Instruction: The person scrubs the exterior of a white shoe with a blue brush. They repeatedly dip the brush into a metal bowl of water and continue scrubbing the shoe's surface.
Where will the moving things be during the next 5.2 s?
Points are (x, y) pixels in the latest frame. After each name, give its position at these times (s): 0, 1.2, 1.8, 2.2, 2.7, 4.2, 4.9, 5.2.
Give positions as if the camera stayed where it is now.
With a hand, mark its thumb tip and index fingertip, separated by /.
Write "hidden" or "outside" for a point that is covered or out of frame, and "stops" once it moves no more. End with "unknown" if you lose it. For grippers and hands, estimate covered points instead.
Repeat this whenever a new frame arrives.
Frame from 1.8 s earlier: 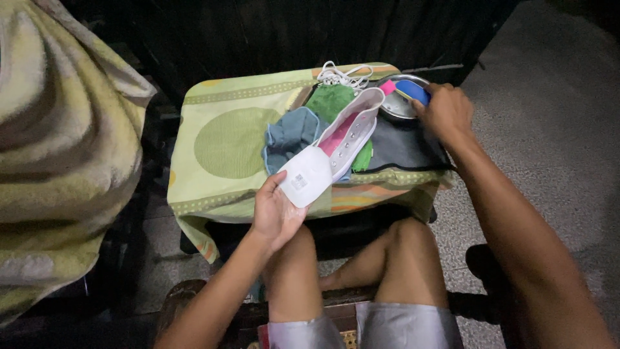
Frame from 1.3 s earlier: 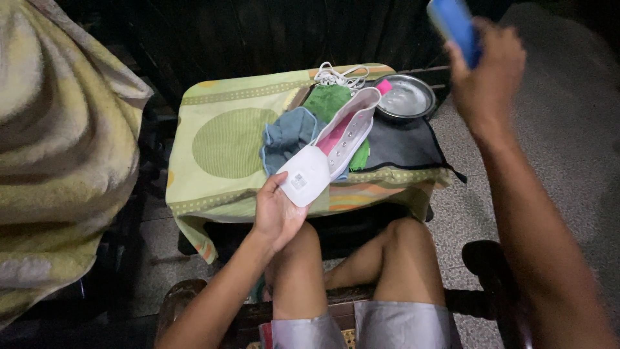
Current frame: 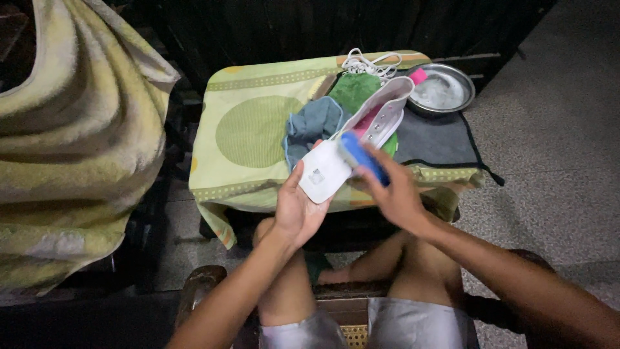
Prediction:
blue scrub brush: (363, 159) (367, 148) (362, 152) (349, 174) (345, 188) (356, 168) (356, 159) (358, 163)
left hand: (301, 156)/(320, 143) (302, 156)/(329, 149) (337, 192)/(337, 170) (338, 194)/(343, 183) (340, 201)/(339, 203) (335, 199)/(333, 178) (339, 196)/(332, 175) (315, 169)/(334, 158)
right hand: (360, 171)/(360, 145) (365, 158)/(363, 128) (354, 174)/(351, 147) (350, 185)/(342, 160) (346, 200)/(335, 173) (356, 180)/(342, 153) (360, 172)/(350, 139) (351, 182)/(344, 147)

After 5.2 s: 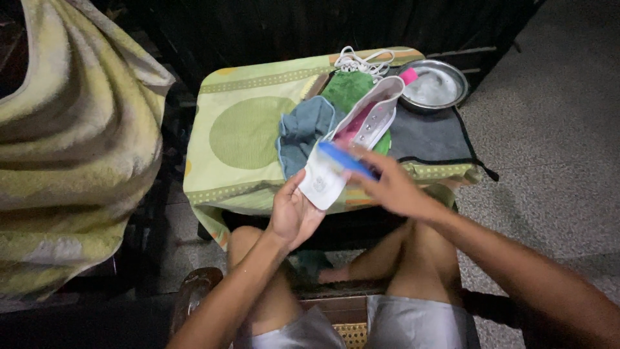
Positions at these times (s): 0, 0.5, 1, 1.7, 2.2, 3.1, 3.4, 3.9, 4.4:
blue scrub brush: (348, 162) (325, 199) (356, 155) (340, 190) (335, 190) (320, 198) (323, 195) (330, 185) (338, 174)
left hand: (306, 168)/(325, 157) (297, 162)/(323, 153) (299, 154)/(320, 144) (287, 156)/(312, 146) (292, 159)/(317, 150) (270, 155)/(325, 149) (271, 155)/(328, 152) (278, 165)/(337, 155) (277, 168)/(339, 156)
right hand: (342, 181)/(334, 145) (323, 215)/(311, 182) (353, 166)/(355, 135) (335, 202)/(336, 167) (330, 203)/(325, 174) (318, 217)/(308, 183) (318, 212)/(306, 174) (326, 202)/(313, 166) (335, 191)/(325, 159)

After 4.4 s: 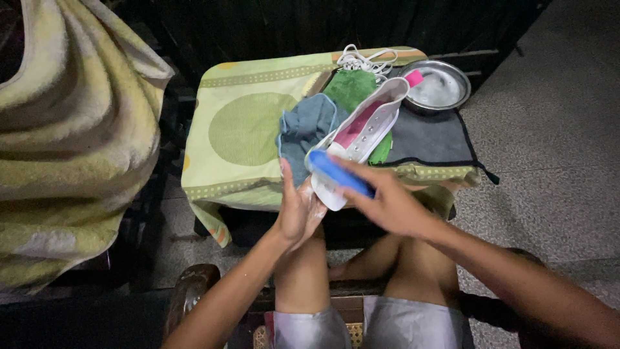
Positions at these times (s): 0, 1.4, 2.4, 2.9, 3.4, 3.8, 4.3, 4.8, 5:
blue scrub brush: (341, 174) (333, 194) (356, 150) (344, 165) (350, 157) (335, 181) (338, 188) (343, 174) (356, 158)
left hand: (279, 165)/(341, 155) (270, 160)/(336, 162) (314, 162)/(322, 151) (322, 166)/(323, 156) (330, 173)/(321, 172) (333, 184)/(325, 181) (329, 201)/(326, 187) (303, 161)/(318, 153) (300, 157)/(316, 149)
right hand: (337, 190)/(328, 157) (330, 210)/(316, 172) (350, 167)/(347, 131) (344, 176)/(340, 138) (343, 173)/(342, 129) (329, 197)/(318, 157) (336, 206)/(318, 167) (339, 190)/(336, 154) (350, 170)/(351, 134)

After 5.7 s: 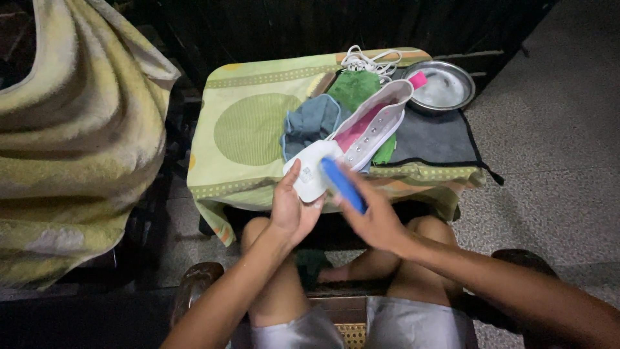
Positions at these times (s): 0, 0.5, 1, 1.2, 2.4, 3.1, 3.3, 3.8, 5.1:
blue scrub brush: (344, 185) (353, 159) (340, 177) (327, 205) (330, 188) (356, 155) (334, 194) (345, 173) (347, 163)
left hand: (299, 161)/(316, 154) (301, 155)/(325, 149) (298, 159)/(322, 152) (298, 158)/(326, 154) (300, 160)/(324, 159) (295, 158)/(322, 150) (293, 157)/(320, 149) (298, 158)/(319, 154) (329, 189)/(323, 185)
right hand: (337, 197)/(337, 161) (350, 176)/(346, 141) (338, 193)/(328, 165) (323, 222)/(320, 190) (326, 203)/(318, 168) (349, 176)/(349, 141) (328, 207)/(326, 170) (342, 187)/(340, 152) (346, 177)/(338, 140)

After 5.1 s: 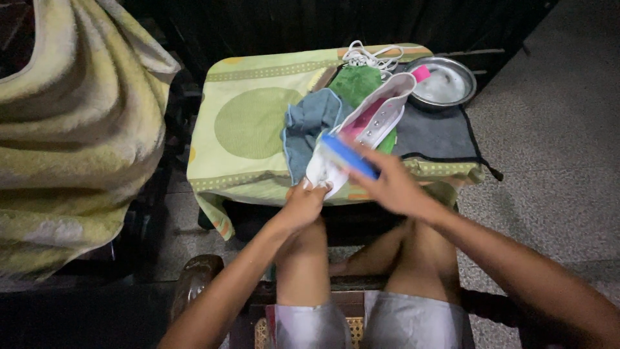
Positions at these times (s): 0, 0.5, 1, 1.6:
blue scrub brush: (349, 157) (339, 181) (334, 202) (333, 186)
left hand: (329, 184)/(324, 180) (328, 201)/(326, 196) (330, 195)/(327, 180) (303, 154)/(327, 151)
right hand: (348, 170)/(341, 134) (340, 196)/(323, 159) (332, 220)/(313, 184) (329, 202)/(326, 169)

